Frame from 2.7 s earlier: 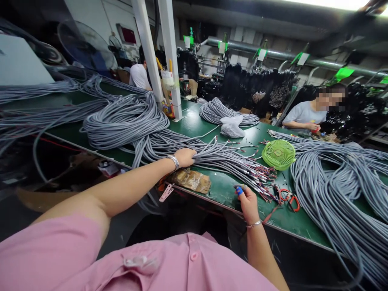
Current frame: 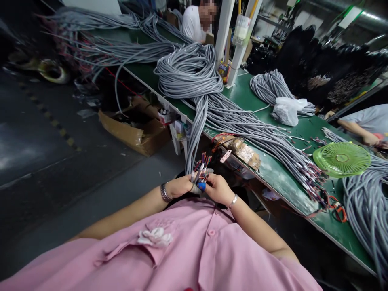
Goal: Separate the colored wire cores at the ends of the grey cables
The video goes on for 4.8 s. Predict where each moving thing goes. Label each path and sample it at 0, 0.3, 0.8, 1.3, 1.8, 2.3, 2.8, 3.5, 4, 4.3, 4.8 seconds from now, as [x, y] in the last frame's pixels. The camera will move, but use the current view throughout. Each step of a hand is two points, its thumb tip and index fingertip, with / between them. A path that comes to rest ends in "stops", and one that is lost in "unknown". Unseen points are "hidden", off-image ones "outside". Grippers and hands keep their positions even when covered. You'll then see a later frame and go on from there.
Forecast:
bunch of grey cables with colored wire ends: [195, 171] [195, 173] [195, 175] [195, 175] [179, 168] [166, 167] [195, 181] [204, 177] [197, 177] [165, 163] [197, 167]
left hand: [203, 194]/[214, 179] [207, 191]/[213, 186] [207, 189]/[211, 190] [208, 188]/[211, 189] [191, 178]/[199, 178] [167, 181]/[163, 189] [202, 195]/[197, 202] [213, 194]/[222, 181] [209, 192]/[207, 191] [183, 169]/[189, 174] [214, 173]/[217, 177]
right hand: [199, 185]/[199, 186] [205, 180]/[204, 185] [204, 181]/[206, 180] [205, 179]/[203, 180] [213, 174]/[209, 174] [223, 170]/[220, 172] [201, 185]/[201, 183] [209, 178]/[211, 182] [214, 177]/[209, 175] [228, 175]/[223, 173] [217, 173]/[217, 172]

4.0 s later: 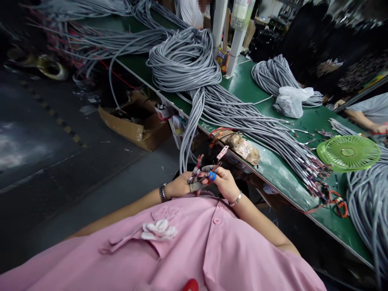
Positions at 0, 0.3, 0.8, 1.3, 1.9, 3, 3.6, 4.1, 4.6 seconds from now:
bunch of grey cables with colored wire ends: [194, 174] [161, 160] [194, 164] [203, 167] [192, 162] [195, 154] [205, 151] [207, 153] [204, 153]
left hand: [204, 189]/[203, 188] [178, 167]/[184, 172] [209, 171]/[213, 174] [215, 177]/[211, 182] [207, 169]/[203, 175] [207, 164]/[204, 171] [213, 163]/[210, 166] [215, 165]/[210, 169] [215, 164]/[210, 169]
right hand: [209, 175]/[205, 172] [224, 172]/[219, 170] [212, 170]/[213, 169] [211, 169]/[214, 170] [211, 169]/[213, 172] [228, 155]/[219, 159] [230, 148]/[219, 152] [232, 147]/[220, 152] [227, 149]/[220, 153]

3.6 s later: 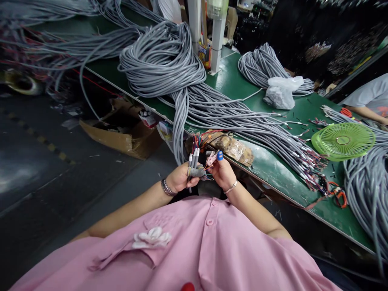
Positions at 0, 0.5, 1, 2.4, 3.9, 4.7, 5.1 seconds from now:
bunch of grey cables with colored wire ends: [193, 159] [195, 161] [191, 162] [188, 164] stops

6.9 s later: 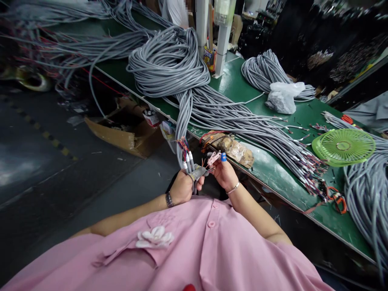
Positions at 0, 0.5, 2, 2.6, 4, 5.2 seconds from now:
bunch of grey cables with colored wire ends: [188, 162] [190, 167] [189, 164] [189, 171] [191, 171] [188, 169]
left hand: [204, 170]/[203, 175] [203, 175]/[201, 179] [204, 169]/[203, 174] [203, 179]/[200, 184] [203, 179]/[203, 182] [202, 175]/[202, 180]
right hand: [223, 152]/[211, 157] [210, 171]/[211, 171] [220, 154]/[213, 159] [210, 170]/[209, 172] [204, 174]/[206, 174] [203, 170]/[205, 172]

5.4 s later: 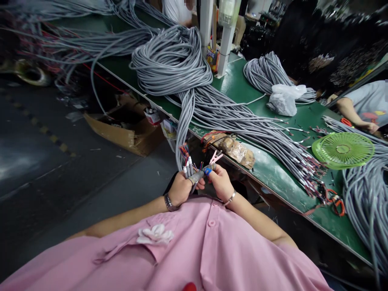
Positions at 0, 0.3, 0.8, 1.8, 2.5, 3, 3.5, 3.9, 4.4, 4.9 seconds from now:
bunch of grey cables with colored wire ends: [188, 167] [187, 165] [196, 161] [196, 161] [193, 162] [194, 161] [194, 162] stops
left hand: [202, 174]/[203, 179] [202, 174]/[202, 177] [211, 170]/[211, 175] [211, 170]/[211, 174] [210, 172]/[211, 176] [210, 171]/[211, 175] [210, 173]/[210, 176] [208, 174]/[209, 178] [209, 170]/[211, 174] [208, 172]/[208, 176]
right hand: [206, 169]/[207, 172] [210, 168]/[208, 170] [224, 154]/[213, 160] [221, 153]/[214, 156] [222, 155]/[214, 158] [221, 153]/[214, 155] [224, 153]/[215, 157] [223, 154]/[215, 156] [223, 152]/[213, 154] [228, 152]/[214, 156]

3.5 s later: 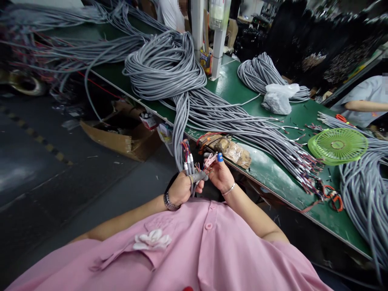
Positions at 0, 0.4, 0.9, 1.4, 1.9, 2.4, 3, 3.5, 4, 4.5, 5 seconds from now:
right hand: [219, 154]/[210, 158] [218, 155]/[210, 157] [218, 153]/[208, 156] [223, 153]/[209, 158] [216, 155]/[208, 159] [217, 154]/[208, 156] [205, 175]/[205, 175] [206, 171]/[206, 173] [220, 158]/[211, 163] [219, 156]/[209, 161] [218, 155]/[211, 158]

